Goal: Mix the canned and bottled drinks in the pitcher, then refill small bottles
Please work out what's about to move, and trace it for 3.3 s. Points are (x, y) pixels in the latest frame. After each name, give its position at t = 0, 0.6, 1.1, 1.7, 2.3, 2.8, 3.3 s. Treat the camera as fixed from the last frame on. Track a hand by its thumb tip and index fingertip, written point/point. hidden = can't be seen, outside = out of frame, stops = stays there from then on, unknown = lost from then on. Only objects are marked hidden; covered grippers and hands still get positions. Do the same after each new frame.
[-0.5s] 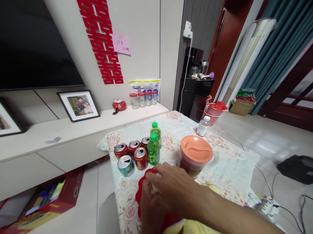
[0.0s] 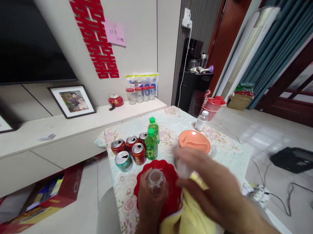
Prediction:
white bottle cap: (182, 168) (208, 167) (205, 168) (201, 174) (201, 174) hidden hidden
clear pitcher with orange lid: (193, 147) (193, 147) (193, 147) (193, 147) (190, 150) (192, 156) (188, 163)
right hand: (183, 173)/(174, 158) (206, 170)/(205, 163) (206, 166)/(202, 166) (218, 156)/(209, 154) (210, 145)/(212, 156) (212, 146)/(214, 152) (209, 148)/(209, 151)

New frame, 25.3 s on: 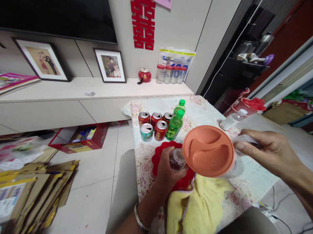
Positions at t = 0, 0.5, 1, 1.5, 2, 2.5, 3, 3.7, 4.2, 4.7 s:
clear pitcher with orange lid: (211, 153) (211, 153) (211, 153) (211, 153) (211, 152) (211, 152) (211, 152) (211, 152) (211, 152) (225, 139)
right hand: (231, 143)/(246, 154) (231, 142)/(245, 154) (231, 143)/(244, 154) (231, 142)/(246, 154) (230, 142)/(245, 154) (231, 143)/(245, 154) (230, 143)/(245, 154) (231, 143)/(245, 154) (230, 143)/(248, 155) (256, 130)/(262, 143)

